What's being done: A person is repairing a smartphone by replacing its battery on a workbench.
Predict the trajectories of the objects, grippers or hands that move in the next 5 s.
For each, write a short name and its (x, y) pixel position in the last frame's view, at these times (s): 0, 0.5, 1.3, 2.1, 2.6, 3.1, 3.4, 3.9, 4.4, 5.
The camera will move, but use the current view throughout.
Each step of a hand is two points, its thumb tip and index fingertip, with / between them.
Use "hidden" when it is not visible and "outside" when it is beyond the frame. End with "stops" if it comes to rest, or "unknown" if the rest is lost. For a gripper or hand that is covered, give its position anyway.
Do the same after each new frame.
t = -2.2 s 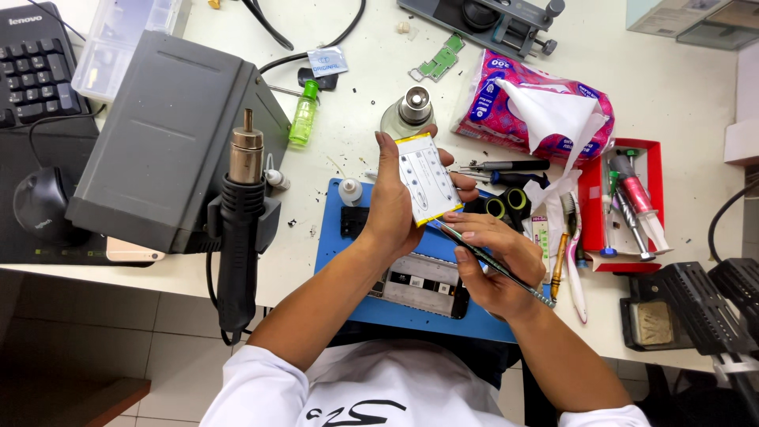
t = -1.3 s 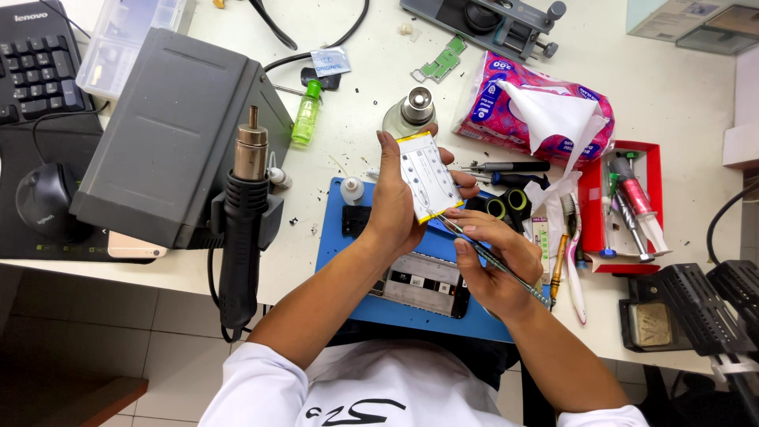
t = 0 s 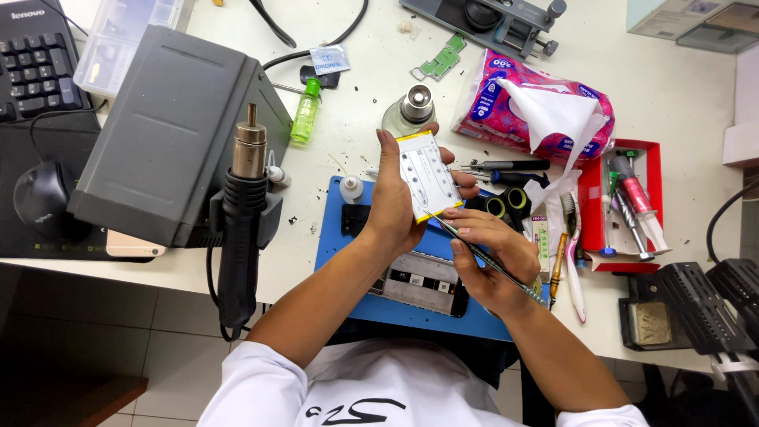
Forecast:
white phone battery with yellow edges: (426, 176) (425, 176) (425, 176) (424, 175) (421, 174) (424, 176) (430, 181) (452, 202) stops
metal tweezers with patterned grip: (489, 260) (483, 261) (499, 262) (487, 257) (527, 251) (559, 231) (556, 235) (501, 245) (483, 241) (481, 239)
small white tape backing strip: (439, 210) (436, 210) (438, 209) (439, 210) (467, 190) (490, 181) hidden hidden hidden hidden
left hand: (378, 134)/(442, 127) (376, 134)/(440, 128) (378, 134)/(441, 126) (373, 137)/(437, 125) (367, 135)/(434, 116) (372, 139)/(433, 118) (380, 142)/(446, 123) (417, 156)/(476, 139) (425, 158)/(480, 143) (415, 156)/(473, 142)
right hand: (451, 238)/(458, 234) (447, 244)/(450, 241) (454, 242)/(460, 231) (455, 241)/(457, 234) (500, 223)/(505, 218) (521, 210)/(532, 204) (518, 214)/(527, 207) (463, 217)/(472, 207) (454, 212)/(454, 204) (448, 211)/(451, 201)

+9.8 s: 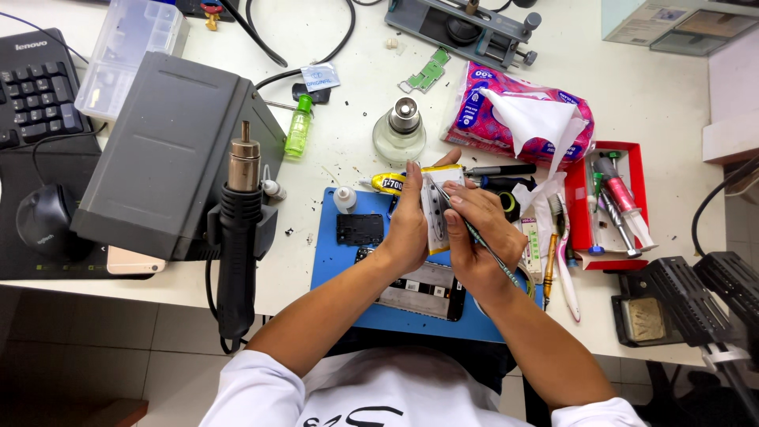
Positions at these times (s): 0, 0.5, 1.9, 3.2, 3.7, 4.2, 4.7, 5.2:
white phone battery with yellow edges: (441, 209) (438, 206) (449, 214) (442, 239) (434, 248) (411, 248) (381, 247) (378, 254)
metal tweezers with patterned grip: (473, 232) (496, 233) hidden (414, 221) stops
left hand: (411, 167)/(458, 148) (401, 164)/(452, 141) (418, 183)/(452, 146) (433, 266)/(422, 207) (427, 279)/(401, 209) (409, 281)/(394, 217) (378, 277)/(353, 216) (375, 280)/(357, 222)
right hand: (444, 209)/(447, 199) (469, 205)/(470, 197) (466, 202)/(467, 205) (464, 242)/(462, 232) (459, 254)/(453, 240) (459, 257)/(439, 234) (411, 277)/(404, 257) (442, 276)/(434, 277)

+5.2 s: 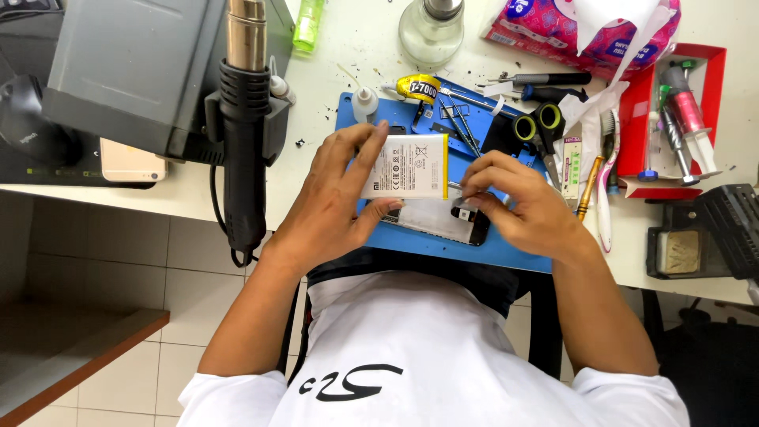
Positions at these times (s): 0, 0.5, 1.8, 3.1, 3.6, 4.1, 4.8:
white phone battery with yellow edges: (406, 166) (436, 200) (442, 206) (426, 209) (427, 209) (437, 205) (431, 204)
left hand: (399, 197)/(384, 125) (420, 222)/(434, 169) (426, 232)/(429, 166) (399, 207)/(405, 188) (391, 200)/(402, 179) (383, 197)/(395, 182) (373, 198)/(390, 183)
right hand: (472, 197)/(464, 198) (516, 195)/(511, 201) (483, 199)/(477, 204) (418, 189)/(416, 185) (417, 193)/(414, 185) (427, 214)/(437, 178) (419, 213)/(417, 201)

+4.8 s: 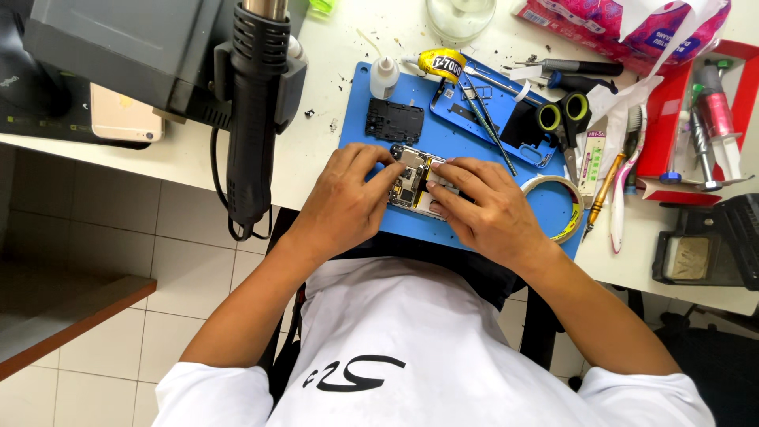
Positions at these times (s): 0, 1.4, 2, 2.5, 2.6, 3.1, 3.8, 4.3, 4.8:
left hand: (383, 181)/(403, 167) (396, 185)/(413, 171) (395, 191)/(411, 177) (394, 192)/(412, 176) (394, 192)/(412, 176) (394, 191)/(411, 178) (392, 195)/(408, 182) stops

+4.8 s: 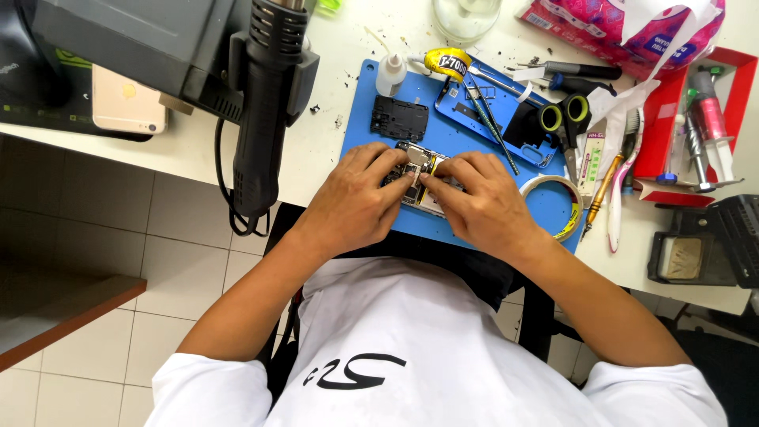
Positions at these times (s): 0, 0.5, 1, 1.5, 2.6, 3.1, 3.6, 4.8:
right hand: (432, 187)/(425, 182) (431, 189)/(421, 183) (432, 188)/(423, 180) (433, 189)/(421, 180) (432, 189)/(421, 181) (431, 190)/(419, 181) (432, 193)/(422, 180) (436, 187)/(435, 169)

